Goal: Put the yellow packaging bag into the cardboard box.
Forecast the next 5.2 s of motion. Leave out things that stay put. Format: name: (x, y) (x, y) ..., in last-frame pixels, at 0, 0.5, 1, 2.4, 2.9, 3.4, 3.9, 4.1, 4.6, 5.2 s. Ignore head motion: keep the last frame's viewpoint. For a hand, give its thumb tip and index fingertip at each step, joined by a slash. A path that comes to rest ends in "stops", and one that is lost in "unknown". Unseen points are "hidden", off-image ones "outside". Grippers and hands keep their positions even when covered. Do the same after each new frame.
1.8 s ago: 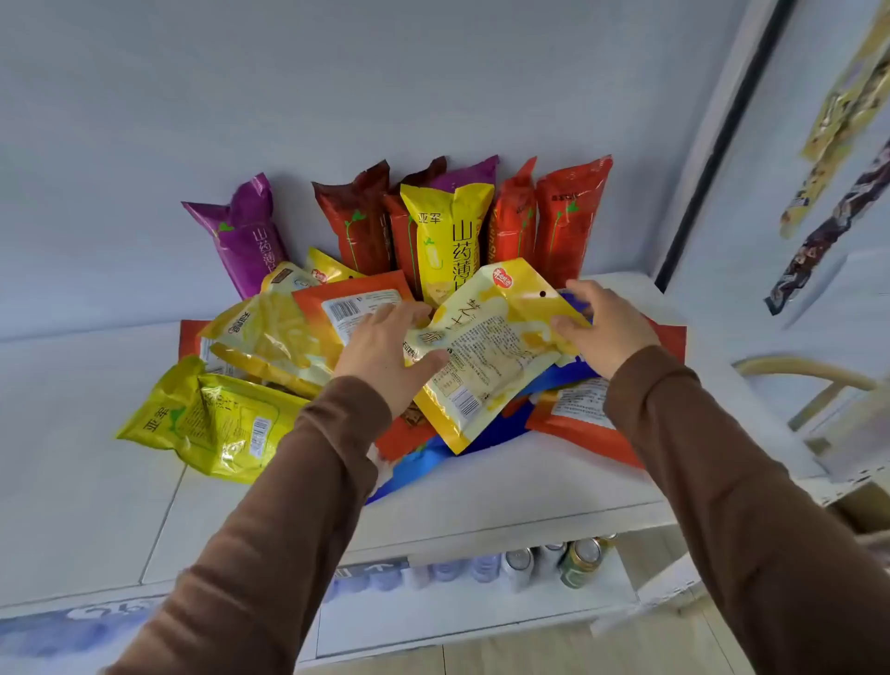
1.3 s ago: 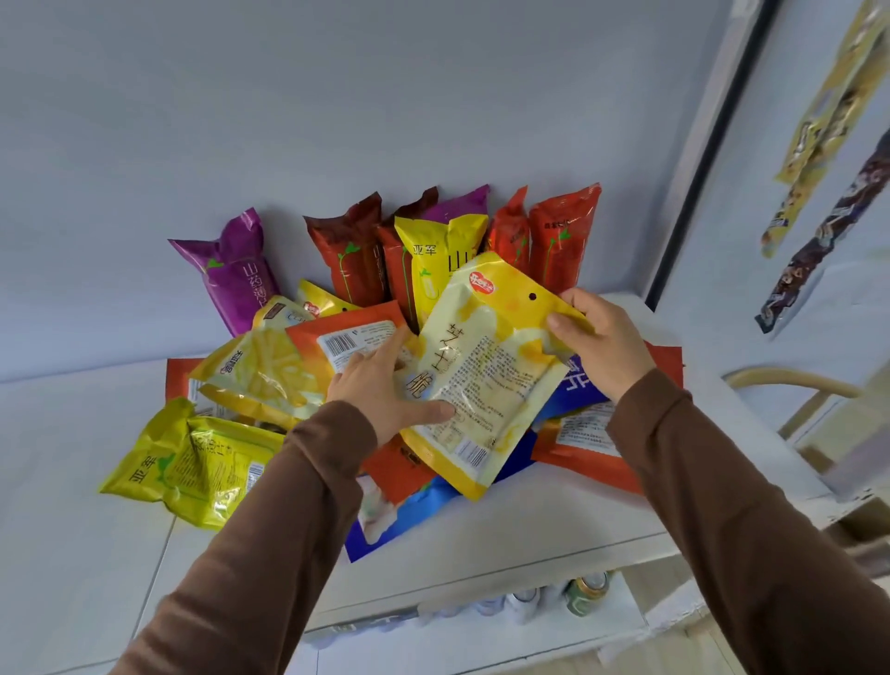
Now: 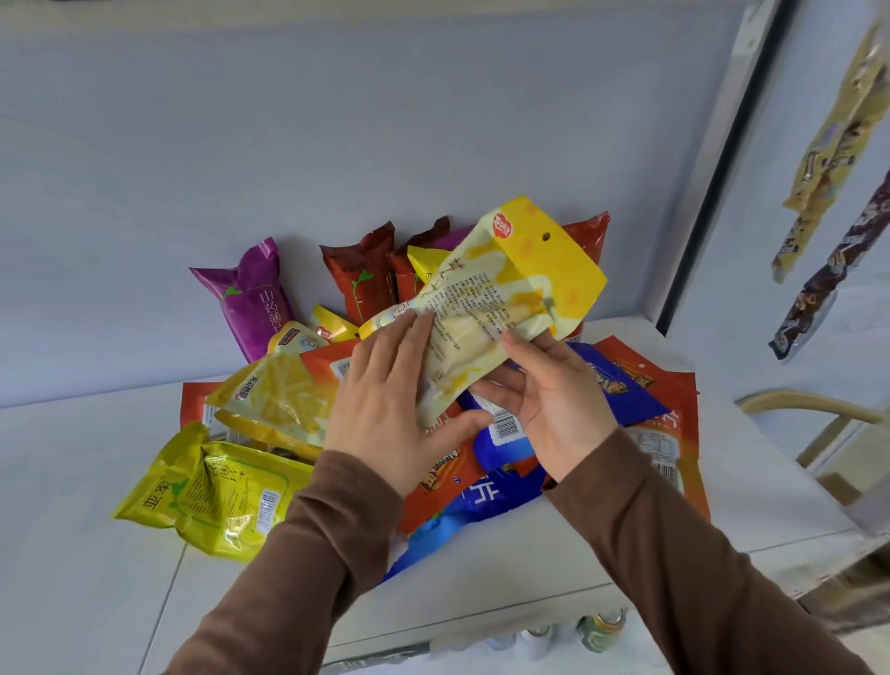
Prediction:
yellow cheese crisps bag: (480, 306) (432, 292) (462, 339) outside outside (823, 510) (799, 553) (794, 559) (810, 541) (803, 524)
left hand: (487, 403)/(424, 313) (403, 360)/(410, 338) (414, 401)/(415, 370) outside outside (878, 524)/(840, 521) (831, 555)/(815, 558) (822, 557)/(803, 557) (849, 549)/(811, 542) outside
right hand: (506, 335)/(492, 314) (494, 315)/(502, 293) (502, 343)/(494, 319) outside outside (870, 487)/(857, 480) (818, 517)/(811, 514) (808, 520)/(803, 520) (848, 510)/(837, 502) outside

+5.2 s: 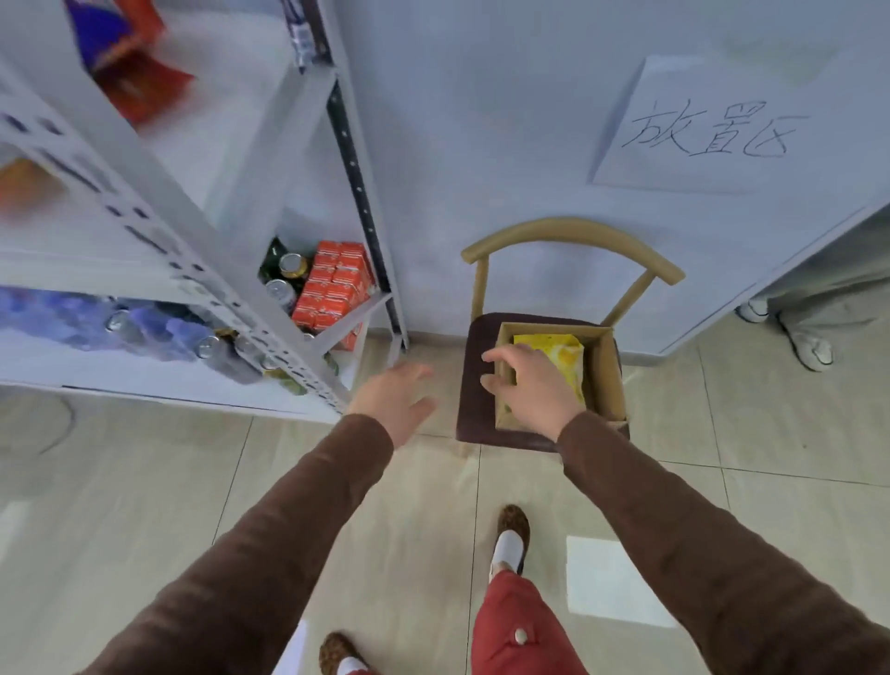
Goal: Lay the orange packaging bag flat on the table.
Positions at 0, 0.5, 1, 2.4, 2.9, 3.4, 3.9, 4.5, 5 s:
left hand: (432, 399)/(432, 372) (35, 552)/(44, 510) outside outside outside outside outside outside outside
right hand: (485, 378)/(485, 360) (109, 515)/(134, 467) outside outside outside outside outside outside outside

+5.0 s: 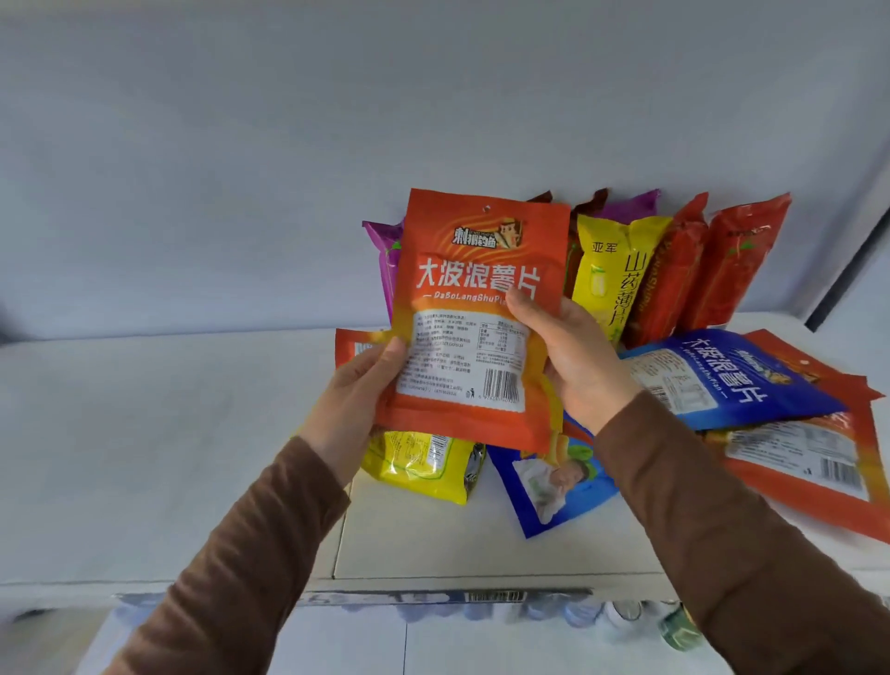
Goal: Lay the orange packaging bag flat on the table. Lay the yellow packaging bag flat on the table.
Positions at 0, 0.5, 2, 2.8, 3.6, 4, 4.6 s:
orange potato chips bag: (476, 320) (237, 354) (82, 365) stops
yellow cheese crisps bag: (514, 374) (514, 374) (514, 374) (488, 355) (496, 350) (518, 344) (544, 317)
left hand: (402, 344)/(425, 350) (93, 412)/(117, 391) (184, 379)/(190, 346) (429, 377)/(428, 331) (443, 366)/(374, 301) (469, 334)/(473, 339) (503, 350)/(402, 286)
right hand: (505, 295)/(497, 287) (198, 328)/(213, 318) (213, 377)/(229, 356) (521, 406)/(560, 363) (587, 350)/(585, 292) (613, 307)/(633, 269) (594, 313)/(580, 302)

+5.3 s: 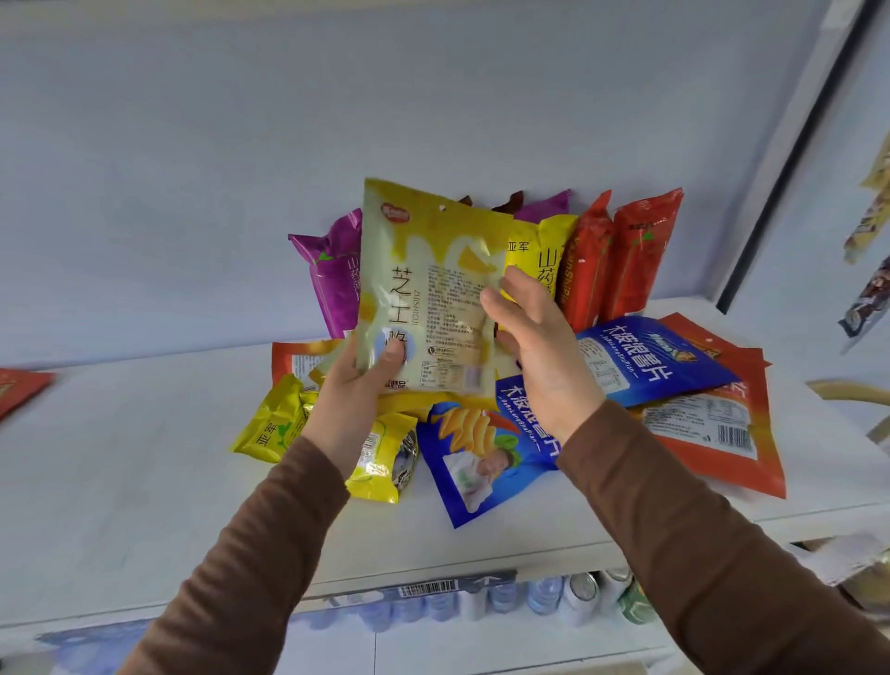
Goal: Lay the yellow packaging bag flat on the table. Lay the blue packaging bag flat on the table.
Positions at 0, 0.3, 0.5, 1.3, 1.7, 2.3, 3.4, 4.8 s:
yellow cheese crisps bag: (431, 295) (455, 320) (454, 320) (170, 355) (40, 394) (30, 409) (109, 368) (109, 368)
blue potato chips bag: (642, 360) (642, 360) (642, 360) (642, 360) (642, 360) (642, 360) (642, 360) (595, 347)
left hand: (400, 340)/(407, 324) (408, 360)/(418, 348) (425, 379)/(417, 348) (113, 421)/(113, 394) outside outside (441, 439)/(432, 389) (589, 354)/(581, 334)
right hand: (482, 288)/(494, 266) (474, 303)/(469, 297) (471, 307)/(466, 302) (171, 334)/(187, 316) (51, 360)/(79, 354) (71, 371)/(103, 343) (516, 431)/(529, 388) (674, 323)/(667, 318)

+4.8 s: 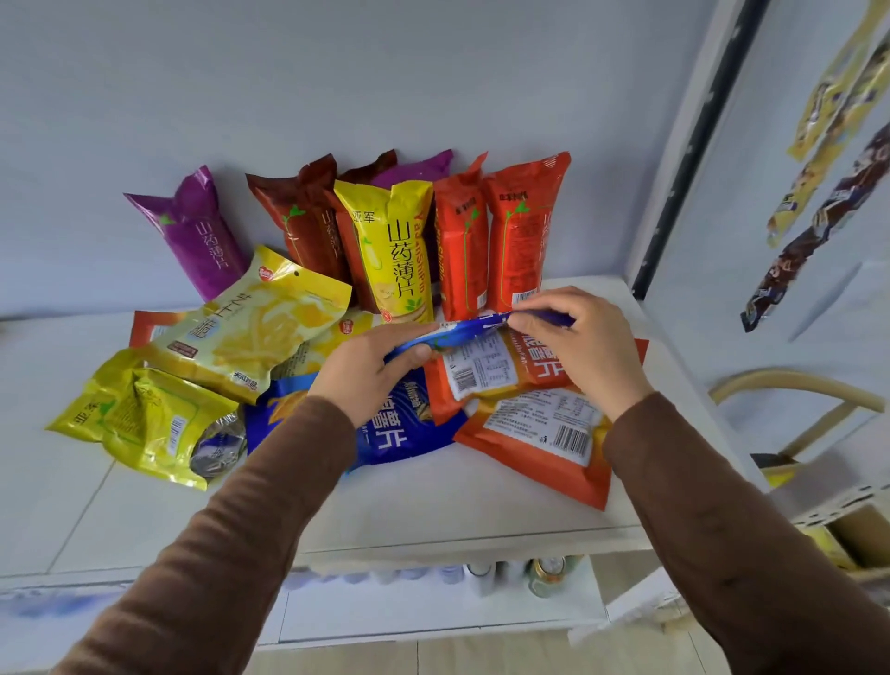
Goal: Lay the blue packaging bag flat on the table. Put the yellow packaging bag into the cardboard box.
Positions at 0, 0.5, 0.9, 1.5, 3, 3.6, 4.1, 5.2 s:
blue potato chips bag: (473, 330) (455, 285) (452, 297) (459, 284) (142, 367) outside outside outside
left hand: (423, 343)/(428, 318) (351, 312)/(376, 336) (386, 378)/(392, 354) (436, 393)/(388, 298) outside outside outside outside/(12, 353)
right hand: (510, 313)/(513, 306) (503, 278)/(585, 237) (477, 288)/(466, 297) (472, 299)/(464, 294) (81, 371)/(90, 352) outside outside/(4, 301) (58, 407)/(94, 364)

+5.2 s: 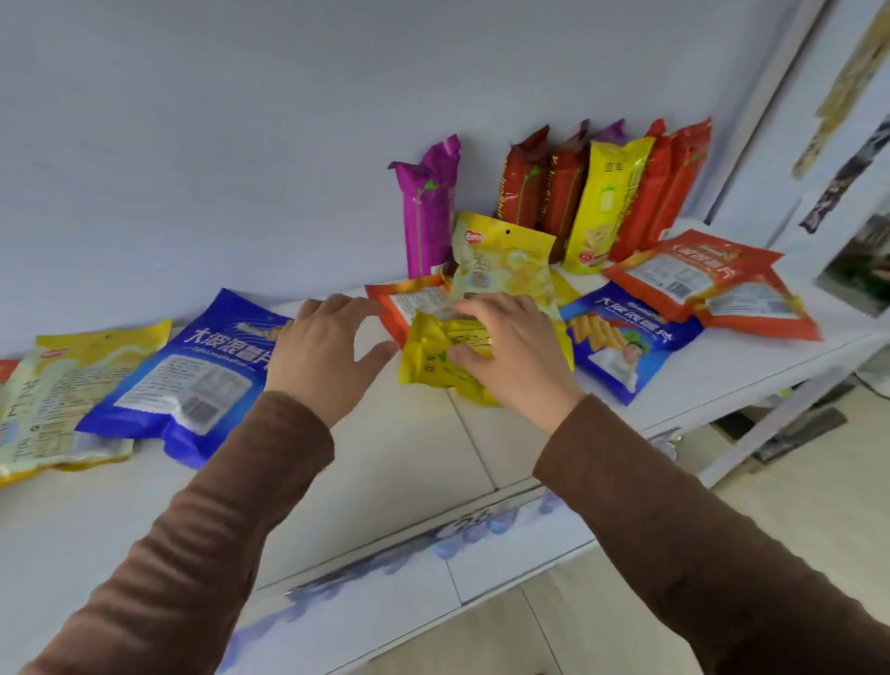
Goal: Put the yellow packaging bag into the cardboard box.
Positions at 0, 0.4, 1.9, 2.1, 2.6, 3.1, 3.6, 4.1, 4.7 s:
yellow yam chips bag: (452, 355) (491, 362) (574, 283) (589, 274) (617, 252) (583, 254) (610, 291) (702, 323) outside
left hand: (394, 340)/(379, 311) (496, 366)/(477, 336) (592, 280)/(520, 262) (627, 316)/(597, 288) (657, 318)/(607, 272) (621, 322)/(595, 286) (667, 349)/(630, 331) (751, 387)/(707, 327) outside
right hand: (451, 348)/(459, 308) (569, 359)/(567, 316) (639, 301)/(609, 297) (637, 302)/(612, 292) (631, 303)/(620, 289) (667, 270)/(629, 265) (655, 289)/(640, 267) (749, 310)/(743, 284) outside

